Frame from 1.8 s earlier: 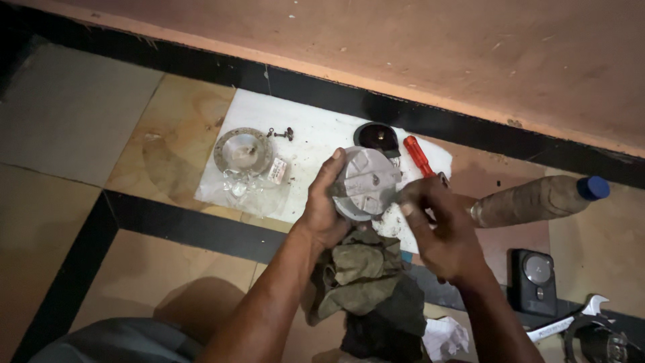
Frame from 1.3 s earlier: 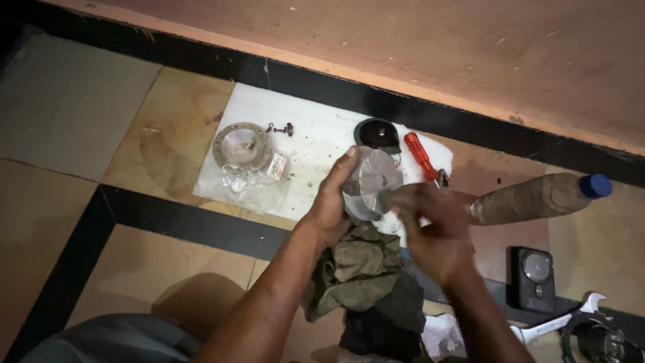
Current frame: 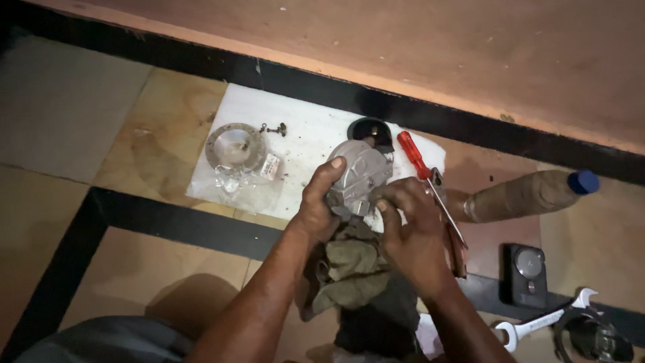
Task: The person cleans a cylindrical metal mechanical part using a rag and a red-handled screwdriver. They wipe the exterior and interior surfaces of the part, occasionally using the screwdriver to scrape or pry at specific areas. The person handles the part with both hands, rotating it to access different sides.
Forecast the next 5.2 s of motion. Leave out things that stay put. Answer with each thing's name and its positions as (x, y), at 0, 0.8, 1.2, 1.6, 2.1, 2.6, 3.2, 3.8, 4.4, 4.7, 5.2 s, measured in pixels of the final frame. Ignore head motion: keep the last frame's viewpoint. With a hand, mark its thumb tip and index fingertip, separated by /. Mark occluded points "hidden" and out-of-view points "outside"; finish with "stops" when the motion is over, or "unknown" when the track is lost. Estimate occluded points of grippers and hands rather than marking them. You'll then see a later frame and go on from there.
cylindrical metal part: (358, 178) (349, 176) (344, 172) (345, 168) (352, 175) (353, 174) (356, 175) (346, 172) (337, 173) (349, 174) (347, 174)
left hand: (337, 163)/(369, 149) (320, 158)/(359, 141) (309, 160)/(342, 128) (335, 168)/(341, 129) (320, 159)/(350, 141) (320, 153)/(356, 145) (323, 154)/(358, 147) (314, 147)/(355, 141) (295, 156)/(339, 141) (309, 153)/(354, 141) (308, 149)/(356, 141)
right hand: (380, 203)/(376, 197) (373, 205)/(370, 195) (369, 212)/(366, 210) (369, 207)/(370, 198) (388, 213)/(374, 200) (395, 195)/(382, 184) (384, 211)/(371, 201) (381, 205)/(375, 193) (374, 213)/(363, 194) (378, 206)/(375, 191) (381, 213)/(369, 198)

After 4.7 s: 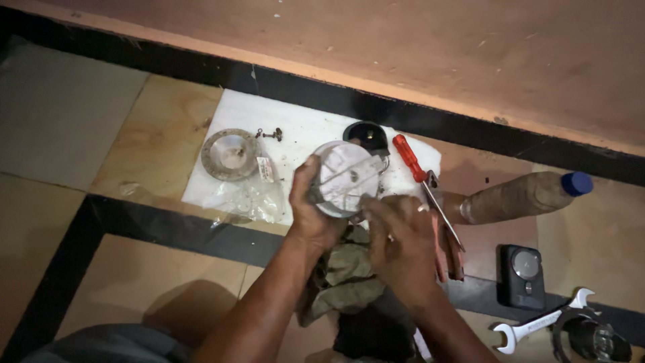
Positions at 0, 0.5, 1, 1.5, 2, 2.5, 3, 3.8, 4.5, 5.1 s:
small grey abrasive scrap: hidden hidden hidden hidden hidden hidden (360, 201) (377, 185) hidden hidden
left hand: (306, 158)/(350, 146) (305, 154)/(353, 145) (300, 150)/(351, 146) (298, 147)/(354, 143) (303, 149)/(361, 146) (303, 150)/(357, 146) (296, 153)/(345, 150) (297, 147)/(352, 145) (297, 152)/(349, 142) (311, 160)/(334, 146)
right hand: (375, 210)/(371, 195) (377, 217)/(366, 202) (382, 217)/(363, 205) (380, 205)/(370, 193) (385, 196)/(379, 184) (385, 208)/(372, 201) (370, 211)/(358, 198) (381, 202)/(370, 189) (378, 217)/(366, 202) (368, 213)/(366, 196)

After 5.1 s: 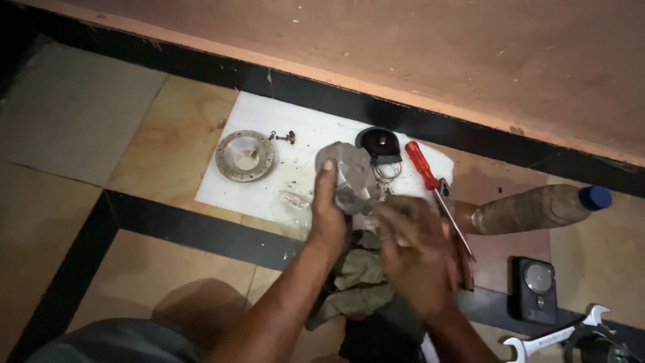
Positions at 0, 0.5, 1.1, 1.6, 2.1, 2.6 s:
cylindrical metal part: (349, 177) (360, 188) (357, 185) (370, 194) stops
left hand: (323, 166)/(345, 153) (324, 167)/(344, 165) (322, 165)/(357, 151) (343, 176)/(374, 155) stops
right hand: (379, 221)/(377, 203) (373, 223)/(367, 208) (412, 202)/(412, 191) (393, 214)/(388, 194) (388, 215)/(380, 207) (389, 213)/(382, 202)

